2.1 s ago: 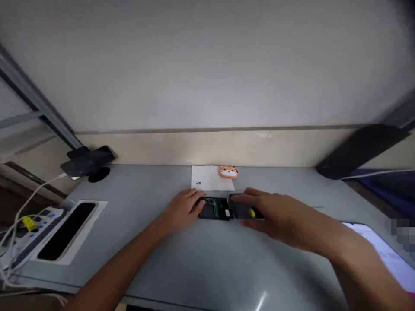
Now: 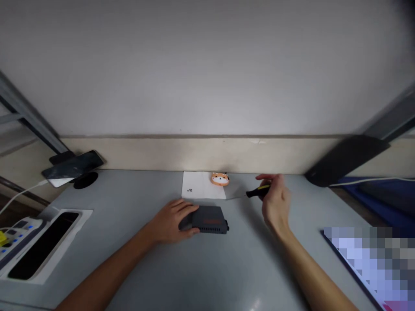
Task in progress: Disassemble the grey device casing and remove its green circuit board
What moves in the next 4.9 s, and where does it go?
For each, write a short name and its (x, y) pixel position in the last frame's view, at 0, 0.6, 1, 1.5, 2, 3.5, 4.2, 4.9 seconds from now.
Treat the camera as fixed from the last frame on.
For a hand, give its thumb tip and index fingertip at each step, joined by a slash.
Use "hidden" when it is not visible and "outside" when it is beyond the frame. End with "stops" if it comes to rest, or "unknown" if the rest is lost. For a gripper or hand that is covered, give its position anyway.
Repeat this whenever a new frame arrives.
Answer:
grey metal casing cover: (209, 219) (210, 217) (207, 216) (206, 210) (206, 205) stops
black and yellow screwdriver: (255, 193) (218, 185) (215, 193) (214, 195) (228, 193) (223, 201) (226, 202) (232, 191)
small black screw: hidden hidden hidden (193, 189) (196, 191) (192, 205) (193, 207) hidden
left hand: (198, 232)/(201, 209) (197, 223)/(200, 209) (194, 214)/(198, 210) (192, 208)/(197, 209) (191, 205)/(195, 213) (189, 212)/(192, 202) (190, 212)/(195, 206) (188, 213)/(192, 213)
right hand: (280, 175)/(256, 180) (225, 185)/(218, 186) (223, 187)/(215, 191) (220, 188)/(213, 193) (237, 183)/(228, 190) (230, 189)/(224, 198) (232, 188)/(226, 198) (240, 181)/(232, 189)

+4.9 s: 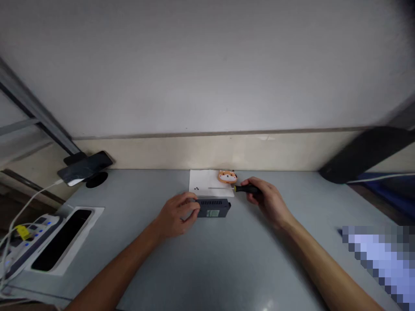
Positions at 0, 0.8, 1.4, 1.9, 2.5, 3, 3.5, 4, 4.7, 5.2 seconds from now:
grey metal casing cover: (212, 202) (211, 202) (221, 203) (223, 203) (218, 203) (219, 203) (221, 204) (218, 202) (223, 211) (217, 201)
casing base with green circuit board: (212, 212) (212, 211) (219, 213) (224, 212) hidden hidden hidden (217, 213) (221, 221) (217, 212)
black and yellow screwdriver: (239, 188) (226, 190) (259, 195) (253, 195) (254, 194) (258, 192) (253, 188) (225, 191) (227, 190) (235, 186)
small black screw: hidden (200, 187) (228, 207) (224, 206) (225, 205) (227, 203) hidden hidden hidden hidden
small black screw: hidden hidden hidden (198, 187) (198, 187) (198, 187) (198, 187) (198, 187) (202, 184) (206, 182)
left hand: (195, 210)/(200, 211) (189, 207)/(196, 208) (209, 212)/(217, 206) (216, 210)/(225, 202) (211, 212)/(224, 208) (212, 213)/(226, 208) (211, 215)/(226, 209) (209, 215)/(221, 209) (214, 221)/(223, 214) (206, 203)/(213, 201)
right hand: (248, 178)/(240, 187) (234, 183)/(225, 189) (264, 175)/(258, 189) (258, 177)/(252, 190) (259, 177)/(253, 190) (263, 175)/(258, 187) (261, 175)/(253, 184) (235, 183)/(225, 190) (238, 181)/(228, 188) (246, 178)/(235, 184)

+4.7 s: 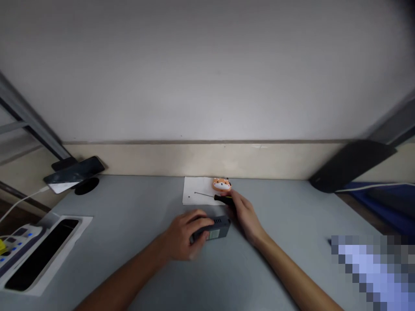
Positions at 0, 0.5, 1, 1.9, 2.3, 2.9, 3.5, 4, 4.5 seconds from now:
grey metal casing cover: (215, 221) (209, 210) (211, 213) (213, 223) (212, 220) (212, 219) (213, 220) (213, 221) (211, 215)
casing base with green circuit board: (213, 232) (209, 222) (210, 225) hidden hidden hidden hidden hidden hidden
black and yellow screwdriver: (220, 199) (228, 194) (231, 194) (233, 204) (231, 206) (230, 206) (231, 208) (236, 203) (240, 196)
small black screw: (195, 192) (200, 189) (203, 189) (200, 207) (199, 212) (198, 212) (199, 215) hidden hidden
left hand: (206, 231)/(215, 224) (199, 212)/(205, 210) (205, 253)/(211, 211) (208, 229)/(204, 220) (207, 228)/(200, 223) (207, 229)/(203, 219) (206, 228)/(201, 221) (201, 227)/(202, 219) (200, 217)/(199, 209)
right hand: (230, 190)/(221, 196) (239, 186)/(228, 192) (242, 186)/(233, 191) (242, 191)/(236, 200) (239, 192)/(234, 202) (237, 193)/(233, 203) (237, 194)/(233, 205) (243, 191)/(239, 198) (248, 187)/(245, 192)

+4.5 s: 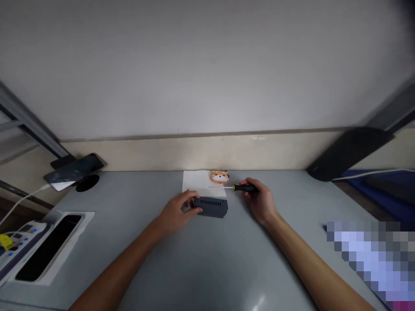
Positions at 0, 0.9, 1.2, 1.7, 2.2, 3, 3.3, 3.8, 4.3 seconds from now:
grey metal casing cover: (211, 206) (212, 208) (212, 209) (213, 214) (213, 215) (215, 215) (215, 217) (211, 206) (210, 206)
black and yellow screwdriver: (239, 187) (258, 196) (232, 230) (233, 231) (248, 223) (257, 217) (265, 206) (238, 197) (228, 201)
left hand: (199, 209)/(199, 201) (204, 212)/(202, 199) (204, 212)/(202, 200) (204, 216)/(207, 202) (205, 235)/(212, 210) (207, 231)/(211, 209) (204, 217)/(211, 211) (193, 198)/(203, 204) (194, 202)/(199, 207)
right hand: (247, 178)/(244, 183) (275, 182)/(264, 194) (238, 215)/(234, 232) (235, 213)/(234, 232) (242, 200)/(247, 221) (256, 191)/(256, 214) (277, 181)/(265, 198) (249, 176)/(241, 192) (237, 179)/(230, 198)

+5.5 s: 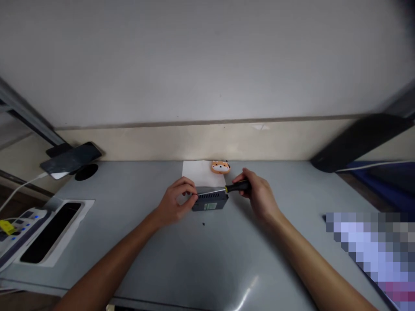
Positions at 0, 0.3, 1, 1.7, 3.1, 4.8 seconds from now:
black and yellow screwdriver: (232, 187) (233, 187) (234, 184) (230, 186) (228, 210) (249, 185)
left hand: (197, 197)/(197, 200) (198, 198)/(198, 201) (199, 200)/(201, 199) (194, 201)/(200, 201) (192, 207)/(198, 207) (206, 207)/(221, 198)
right hand: (244, 168)/(235, 183) (244, 168)/(235, 182) (248, 166)/(242, 176) (243, 169)/(237, 177) (238, 193)/(235, 204) (266, 165)/(258, 175)

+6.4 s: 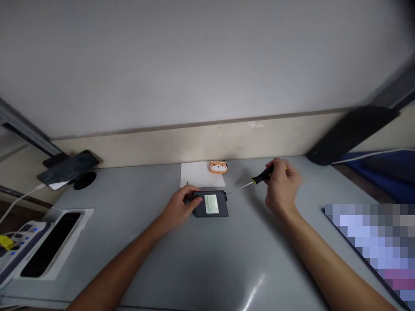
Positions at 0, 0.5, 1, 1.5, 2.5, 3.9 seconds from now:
grey metal casing cover: (211, 193) (214, 200) (218, 219) (210, 208) stops
black and yellow screwdriver: (259, 179) (257, 177) (227, 176) (213, 182) (241, 174) (238, 179)
small black screw: (187, 182) (187, 182) (187, 182) (187, 182) (214, 191) (215, 196)
left hand: (201, 198)/(201, 193) (207, 231)/(211, 199) (206, 219)/(210, 208) (198, 200)/(195, 212) (199, 206)/(208, 200) (207, 207)/(216, 196)
right hand: (274, 160)/(269, 167) (272, 161)/(267, 167) (236, 167)/(232, 170) (218, 180)/(217, 176) (252, 159)/(246, 163) (245, 162)/(240, 167)

